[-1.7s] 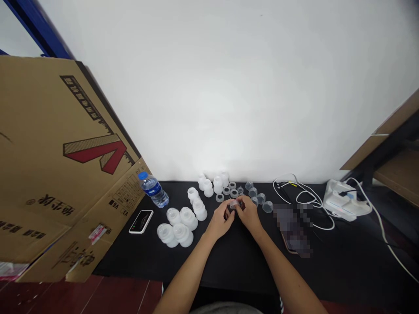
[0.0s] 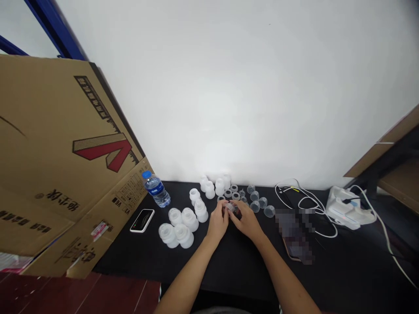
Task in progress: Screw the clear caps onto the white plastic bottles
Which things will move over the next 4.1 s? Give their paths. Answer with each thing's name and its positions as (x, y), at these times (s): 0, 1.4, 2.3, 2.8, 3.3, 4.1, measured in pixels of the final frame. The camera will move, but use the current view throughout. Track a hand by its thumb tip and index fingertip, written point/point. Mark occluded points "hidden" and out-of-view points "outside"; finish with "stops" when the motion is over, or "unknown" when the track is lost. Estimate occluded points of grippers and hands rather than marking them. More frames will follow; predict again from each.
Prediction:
white plastic bottle: (209, 190) (209, 190) (209, 190) (206, 184) (224, 205) (230, 211)
clear screw ring: (228, 207) (228, 203) (240, 199) (238, 199) (238, 196) (243, 201)
clear silicone nipple: (230, 208) (230, 203) (244, 200) (242, 199) (242, 196) (247, 198)
left hand: (226, 209)/(229, 203) (229, 206)/(231, 204) (226, 205)/(228, 197) (210, 188)/(213, 190) (228, 206)/(224, 193) (233, 215)/(228, 208)
right hand: (232, 211)/(229, 202) (234, 206)/(233, 206) (247, 195)/(247, 207) (247, 195)/(246, 205) (244, 197)/(243, 198) (249, 195)/(248, 195)

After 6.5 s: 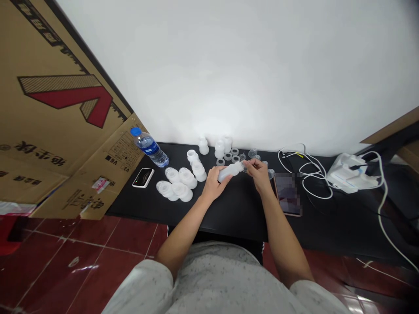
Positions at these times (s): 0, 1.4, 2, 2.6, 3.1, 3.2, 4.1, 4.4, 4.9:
left hand: (230, 175)/(227, 168) (232, 177)/(228, 169) (232, 176)/(229, 170) (234, 180)/(236, 175) (234, 180)/(232, 168) (234, 180)/(232, 168) (233, 177)/(227, 168) (230, 175)/(225, 167) (234, 179)/(230, 171)
right hand: (245, 161)/(247, 167) (243, 161)/(245, 168) (238, 164)/(234, 164) (235, 168)/(230, 168) (232, 167)/(229, 168) (232, 167)/(229, 168) (252, 162)/(253, 158) (252, 165)/(254, 161) (257, 156)/(258, 158)

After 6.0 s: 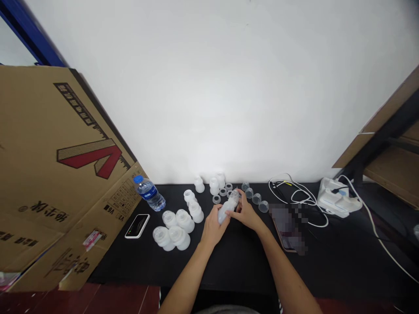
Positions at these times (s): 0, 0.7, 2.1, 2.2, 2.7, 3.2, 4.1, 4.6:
right hand: (227, 211)/(235, 190) (226, 210)/(235, 194) (226, 211)/(234, 196) (226, 211)/(234, 197) (239, 195)/(237, 198) (235, 196)/(239, 202) (234, 199)/(235, 198) (232, 201)/(234, 198)

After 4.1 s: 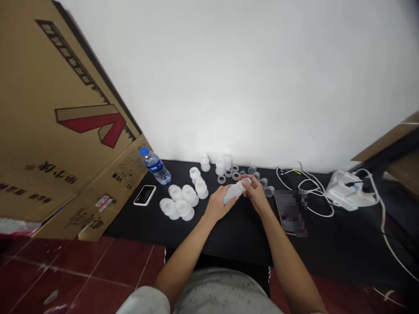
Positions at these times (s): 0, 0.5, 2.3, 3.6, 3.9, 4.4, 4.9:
white plastic bottle: (232, 193) (231, 189) (198, 205) stops
clear dome cap: (245, 183) (240, 178) (196, 201) stops
clear screw ring: (221, 180) (221, 180) (221, 180) (226, 189) (230, 189) (233, 193) (237, 193)
right hand: (241, 181)/(242, 180) (239, 182)/(240, 180) (224, 192)/(224, 190) (231, 194)/(234, 190) (234, 192)/(237, 188) (235, 192)/(235, 192) (238, 193)/(237, 193)

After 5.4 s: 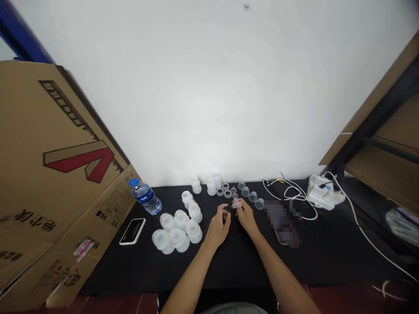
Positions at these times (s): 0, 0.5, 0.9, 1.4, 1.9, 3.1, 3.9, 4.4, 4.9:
white plastic bottle: (211, 187) (211, 187) (213, 195) (225, 209) (227, 213) (223, 208) (225, 208) (228, 214) (223, 208)
clear screw ring: (236, 205) (214, 201) (220, 194) (242, 193) (234, 200) (229, 198) (232, 200) (237, 206) (230, 200)
clear silicone nipple: (236, 201) (215, 198) (227, 194) (242, 190) (235, 197) (232, 194) (235, 196) (239, 202) (232, 194)
left hand: (229, 214)/(229, 205) (228, 218)/(233, 216) (225, 215)/(229, 215) (228, 213)/(223, 201) (231, 215)/(227, 203) (225, 211)/(222, 201) (226, 211)/(225, 204) (230, 215)/(230, 211) (223, 210)/(222, 206)
right hand: (236, 205)/(232, 204) (215, 199)/(211, 200) (220, 193)/(219, 198) (240, 192)/(236, 189) (234, 197)/(229, 190) unknown

